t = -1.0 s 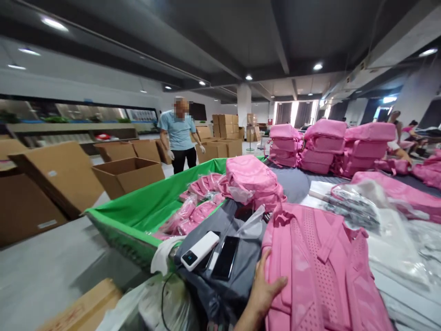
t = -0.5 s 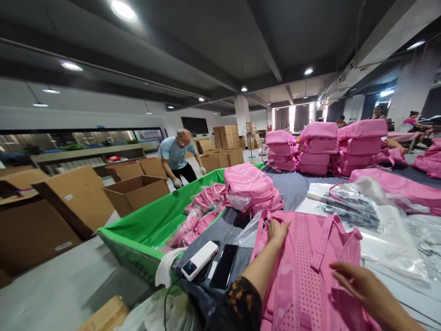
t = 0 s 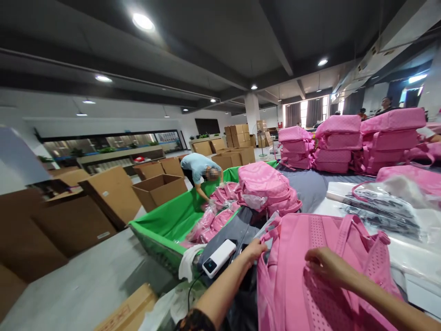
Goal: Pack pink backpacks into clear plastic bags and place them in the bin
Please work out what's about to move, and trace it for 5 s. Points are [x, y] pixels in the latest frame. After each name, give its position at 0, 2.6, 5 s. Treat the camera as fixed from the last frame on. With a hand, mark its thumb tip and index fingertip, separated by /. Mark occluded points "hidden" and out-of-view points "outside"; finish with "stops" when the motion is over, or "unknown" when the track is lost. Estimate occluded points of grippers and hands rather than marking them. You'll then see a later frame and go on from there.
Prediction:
left hand: [271, 248]/[265, 246] [305, 221]/[303, 215] [304, 255]/[302, 258]
right hand: [311, 263]/[311, 269] [349, 315]/[342, 299] [318, 229]/[320, 211]

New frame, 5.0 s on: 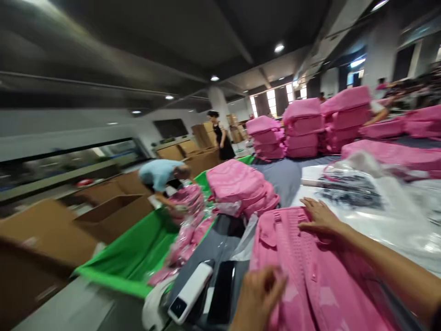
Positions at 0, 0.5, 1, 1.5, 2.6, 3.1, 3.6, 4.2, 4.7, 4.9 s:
pink backpack: [314, 274] [315, 280] [325, 279] [313, 253] [297, 247] [307, 265] [299, 264] [311, 276] [310, 264] [310, 263]
left hand: [283, 274]/[283, 273] [285, 236]/[282, 220] [323, 224]/[311, 215] [315, 228]/[311, 222] unknown
right hand: [297, 225]/[297, 204] [315, 235]/[309, 224] [321, 219]/[310, 217] [326, 214]/[332, 218] [265, 212]/[265, 216] [313, 226]/[310, 215] [314, 262]/[312, 244] [307, 235]/[306, 224] [313, 227]/[305, 223] [320, 218]/[313, 215]

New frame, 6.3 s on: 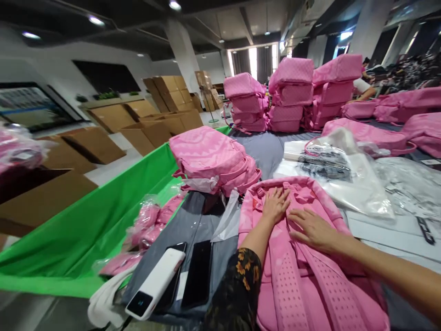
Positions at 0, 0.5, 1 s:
pink backpack: [307, 257] [298, 246] [303, 247]
left hand: [287, 199]/[289, 190] [319, 276]/[306, 279] [303, 252]/[301, 249]
right hand: [286, 224]/[281, 214] [293, 218]/[287, 208] [316, 314]/[312, 314]

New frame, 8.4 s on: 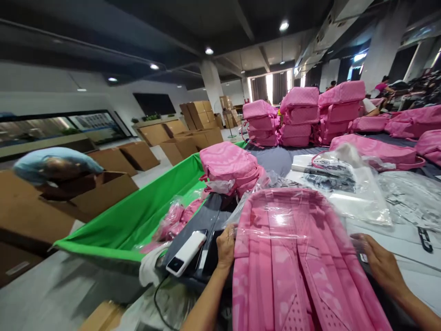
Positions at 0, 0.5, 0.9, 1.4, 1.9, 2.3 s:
clear plastic bag: [293, 221] [303, 264] [303, 255] [303, 245] [299, 248] [299, 248]
dark hang tag with barcode: hidden hidden hidden [342, 320] outside outside
left hand: [234, 233]/[239, 235] [249, 309]/[241, 292] unknown

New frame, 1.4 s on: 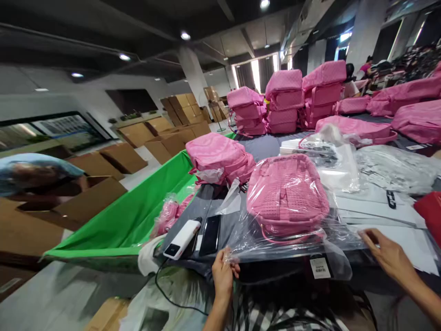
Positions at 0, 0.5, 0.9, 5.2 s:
clear plastic bag: [288, 216] [285, 219] [285, 219] [303, 225]
dark hang tag with barcode: [320, 268] [334, 293] [339, 290] hidden
left hand: [229, 246]/[231, 253] [322, 262]/[316, 264] [335, 296]/[329, 292] [231, 257]/[234, 253]
right hand: [362, 233]/[364, 236] [343, 264]/[341, 265] [344, 299]/[331, 292] unknown

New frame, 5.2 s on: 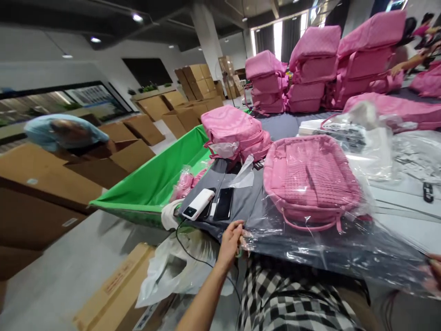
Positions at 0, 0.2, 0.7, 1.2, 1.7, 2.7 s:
clear plastic bag: [317, 207] [318, 206] [316, 197] [315, 196] [317, 195] [318, 188]
left hand: [243, 224]/[246, 222] [245, 239]/[254, 233] [246, 211]/[253, 218] [311, 232]/[298, 210] [299, 213]/[294, 218] [305, 203]/[287, 207]

